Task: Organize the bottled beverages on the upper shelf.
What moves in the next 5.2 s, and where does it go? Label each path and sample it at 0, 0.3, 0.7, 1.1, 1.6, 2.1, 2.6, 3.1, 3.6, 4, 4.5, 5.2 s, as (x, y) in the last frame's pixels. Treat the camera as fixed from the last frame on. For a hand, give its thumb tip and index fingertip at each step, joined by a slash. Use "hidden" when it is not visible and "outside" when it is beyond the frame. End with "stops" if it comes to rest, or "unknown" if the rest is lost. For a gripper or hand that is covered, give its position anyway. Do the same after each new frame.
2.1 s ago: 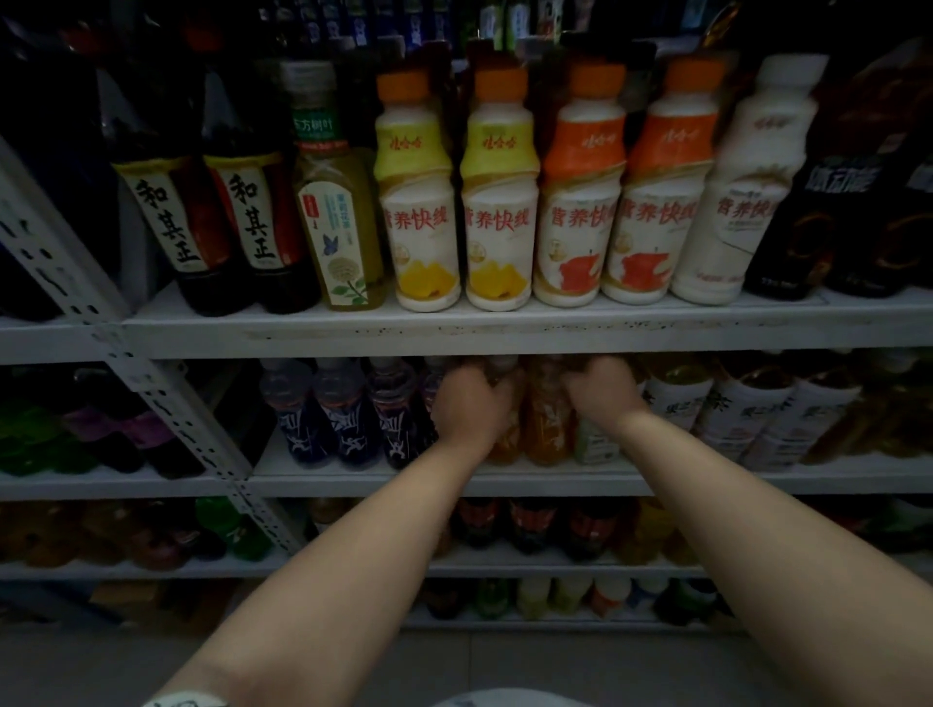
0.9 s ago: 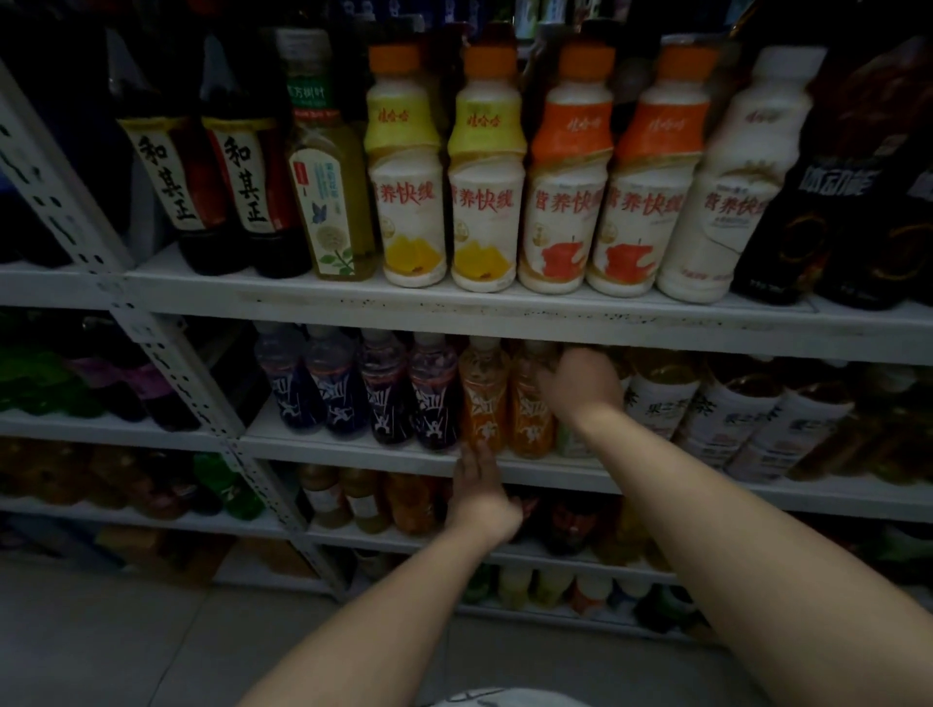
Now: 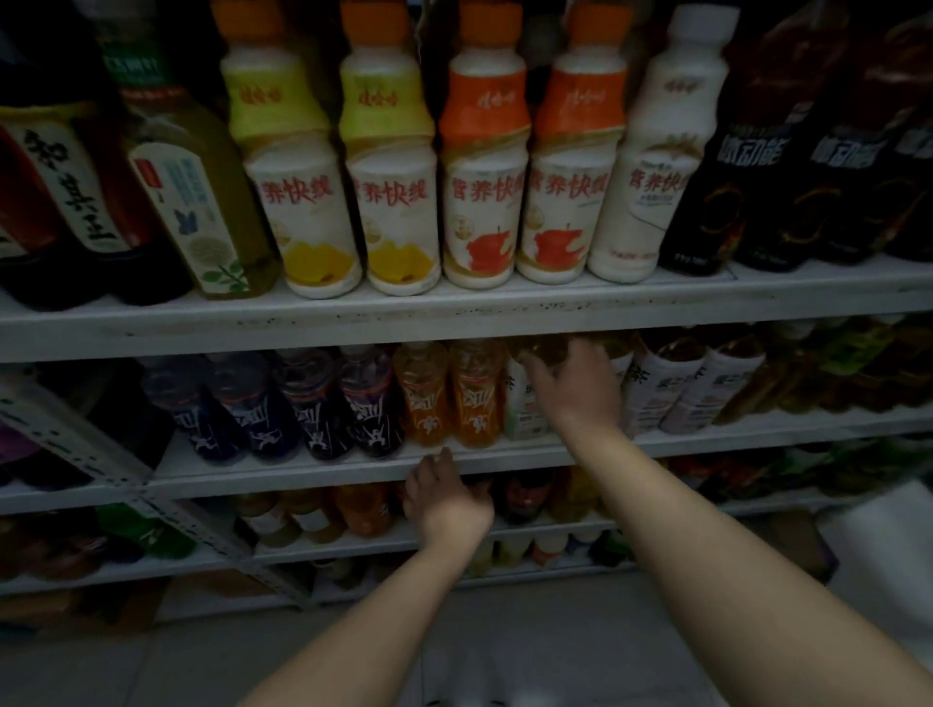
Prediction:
grapefruit tea bottle with white-green label: (615, 364) (615, 364) (615, 364) (615, 364) (612, 382) (597, 376) (592, 380) (594, 385) (589, 378) stops
peach tea bottle with white-pink label: (659, 383) (659, 383) (659, 383) (659, 383) (659, 383) (659, 383) (659, 383) (659, 383) (659, 383) (713, 389) stops
peach tea bottle with white-pink label: (714, 382) (714, 382) (714, 382) (714, 382) (714, 382) (714, 382) (714, 382) (714, 382) (714, 382) (714, 384) (720, 382) (740, 380)
left hand: (477, 479)/(438, 443) (496, 456)/(486, 397) (494, 461)/(475, 394) (517, 439)/(483, 383) (542, 397)/(509, 347) (543, 404)/(516, 346) (539, 393)/(501, 356) (542, 400)/(502, 351) (669, 405)/(660, 373) (704, 339)/(691, 360) (688, 329)/(680, 346) (720, 317)/(689, 338)
right hand: (521, 349)/(549, 345) (506, 341)/(535, 338) (528, 351)/(533, 327) (592, 353)/(583, 342) (612, 342)/(612, 350) (603, 333)/(599, 335) (612, 335)/(608, 341) (601, 326)/(602, 322) (794, 355)/(789, 346) (748, 329)/(746, 333) (754, 324)/(748, 333) (750, 334)/(758, 338)

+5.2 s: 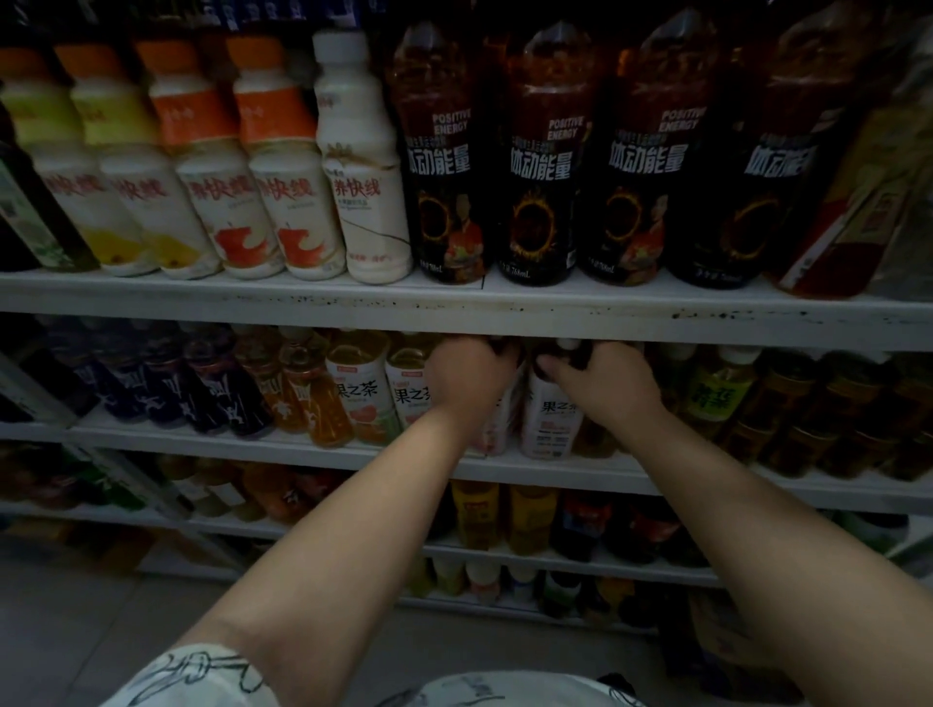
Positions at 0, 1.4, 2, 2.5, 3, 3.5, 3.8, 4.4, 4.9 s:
peach tea bottle with white-pink label: (500, 404) (490, 395) (481, 396) stops
tea bottle with white floral label: (598, 434) (598, 434) (598, 434) (601, 384) (602, 411) (599, 416) (604, 405) stops
tea bottle with white floral label: (671, 376) (671, 376) (671, 376) (665, 396) (683, 404) (653, 407) (663, 408) (658, 410) (652, 410)
left hand: (517, 333)/(494, 352) (486, 388)/(464, 333) (523, 442)/(514, 390) (631, 359)/(603, 359) (617, 367)/(603, 370) (623, 377)/(611, 349) (619, 368)/(615, 361) (617, 364)/(617, 359) (615, 366)/(608, 357)
right hand: (540, 352)/(564, 360) (541, 383)/(546, 340) (566, 435)/(581, 379) (683, 375)/(680, 369) (681, 361)/(675, 351) (661, 362)/(656, 352) (648, 357)/(645, 352) (648, 352)/(646, 339) (664, 356)/(667, 341)

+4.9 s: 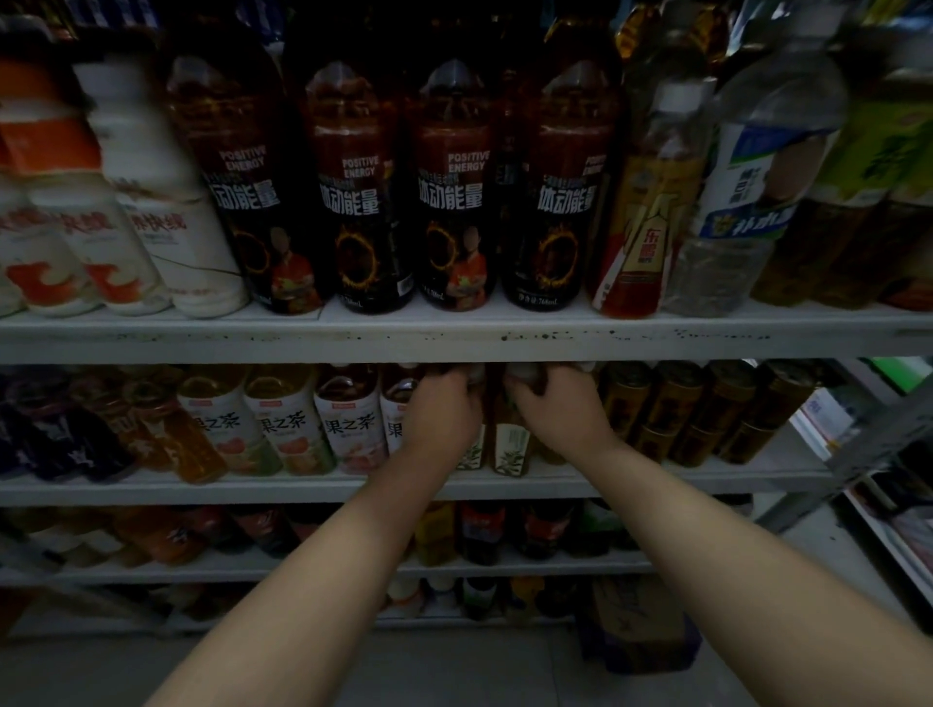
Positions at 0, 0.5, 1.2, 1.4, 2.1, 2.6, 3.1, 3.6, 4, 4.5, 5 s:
left hand: (471, 384)/(467, 375) (577, 473)/(565, 453) (586, 450)/(555, 412) (584, 455)/(561, 421) (586, 428)/(549, 418) (534, 450)/(501, 448) (541, 445)/(500, 455) (544, 463)/(516, 466) (621, 479)/(601, 474) (682, 476)/(660, 453) (729, 475)/(686, 425)
right hand: (508, 374)/(514, 359) (636, 394)/(632, 365) (632, 403)/(629, 404) (640, 407)/(623, 368) (574, 366)/(575, 362) (575, 369)/(570, 353) (572, 376)/(570, 358) (702, 382)/(687, 369) (693, 379)/(670, 356) (739, 380)/(706, 357) (742, 375)/(719, 358)

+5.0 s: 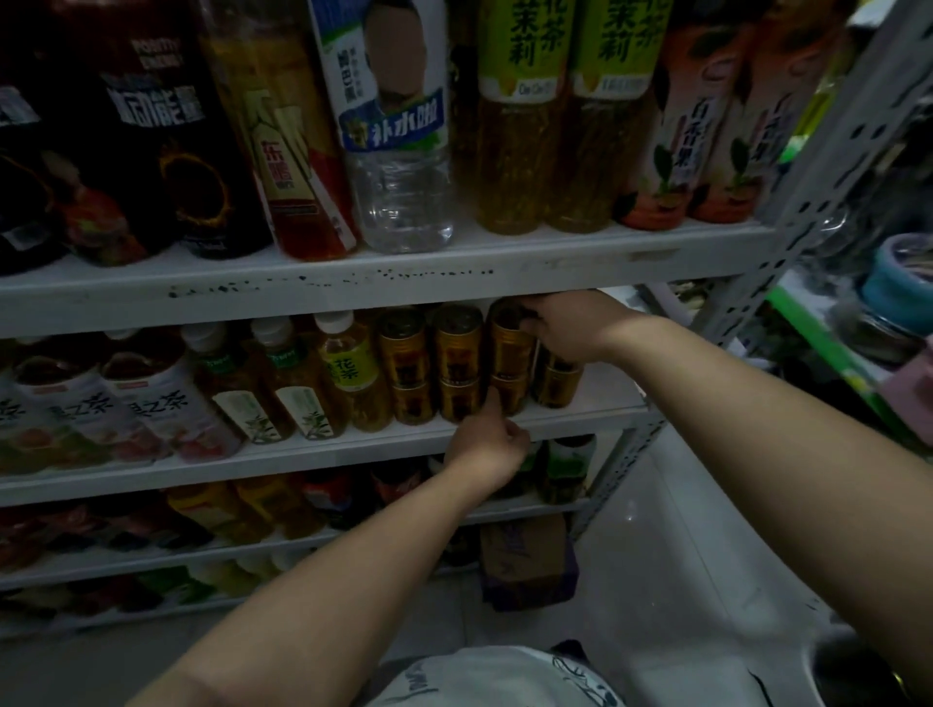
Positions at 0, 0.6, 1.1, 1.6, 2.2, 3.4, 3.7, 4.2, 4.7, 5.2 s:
stack of two gold cans: (560, 364) (560, 364) (560, 364) (560, 364) (566, 349) (563, 352) (563, 352) (563, 352) (567, 348) (576, 351)
left hand: (522, 423)/(492, 374) (533, 396)/(475, 386) unknown
right hand: (520, 317)/(506, 299) (510, 317)/(527, 330) (524, 318)/(532, 333) (521, 324)/(527, 316) (550, 390)/(572, 343) (502, 321)/(508, 310) (515, 326)/(502, 301) (591, 383)/(600, 350) (544, 393)/(569, 355) (545, 395)/(558, 365)

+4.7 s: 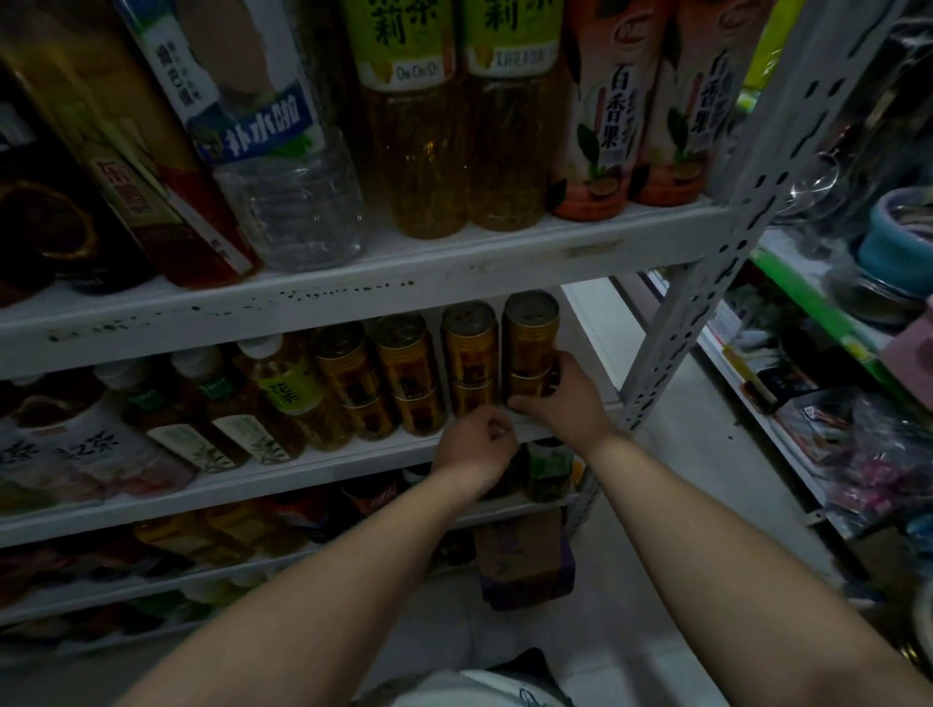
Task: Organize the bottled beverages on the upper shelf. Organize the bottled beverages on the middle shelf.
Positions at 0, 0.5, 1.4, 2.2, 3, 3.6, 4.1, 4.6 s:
left hand: (509, 427)/(514, 424) (521, 351)/(512, 275) (528, 330)/(515, 328) (460, 450)/(466, 431) (344, 524)/(339, 494) (364, 506)/(347, 487) (376, 511)/(351, 494) (378, 524)/(350, 506)
right hand: (506, 399)/(532, 355) (506, 401)/(517, 369) (514, 410)/(529, 367) (600, 488)/(600, 471) (515, 465)/(576, 427) (530, 457)/(572, 424) (526, 463)/(573, 433) (571, 467)/(577, 450)

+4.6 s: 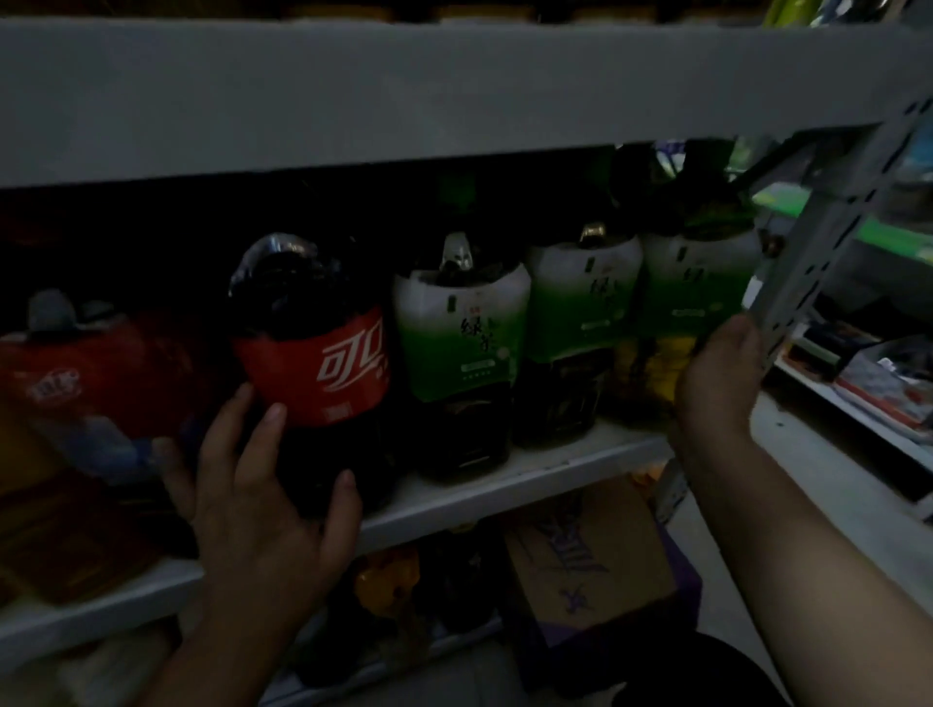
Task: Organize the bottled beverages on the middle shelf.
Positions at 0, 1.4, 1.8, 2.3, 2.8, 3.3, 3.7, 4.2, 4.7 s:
large green tea bottle: (685, 299) (645, 330) (645, 330) (645, 330) hidden hidden hidden hidden hidden
large Coca-Cola bottle: (313, 364) (242, 408) (231, 414) (100, 442) stops
large iced tea bottle with red-blue label: (95, 408) (95, 408) (95, 408) (95, 408) (74, 452) (21, 446) (28, 445) outside outside
large yellow drink bottle: (36, 510) (36, 510) (36, 510) (36, 510) (36, 510) (36, 510) (36, 510) (101, 386) (122, 380)
left hand: (341, 462)/(267, 399) (373, 490)/(268, 446) (398, 485)/(283, 444) (330, 511)/(283, 468) (256, 479)/(84, 495) (265, 541)/(202, 478) (194, 516)/(109, 469) (86, 564)/outside outside
right hand: (741, 314)/(725, 303) (175, 225)/(200, 208) (154, 220)/(243, 227) (217, 263)/(318, 233) outside outside (139, 346)/outside outside outside

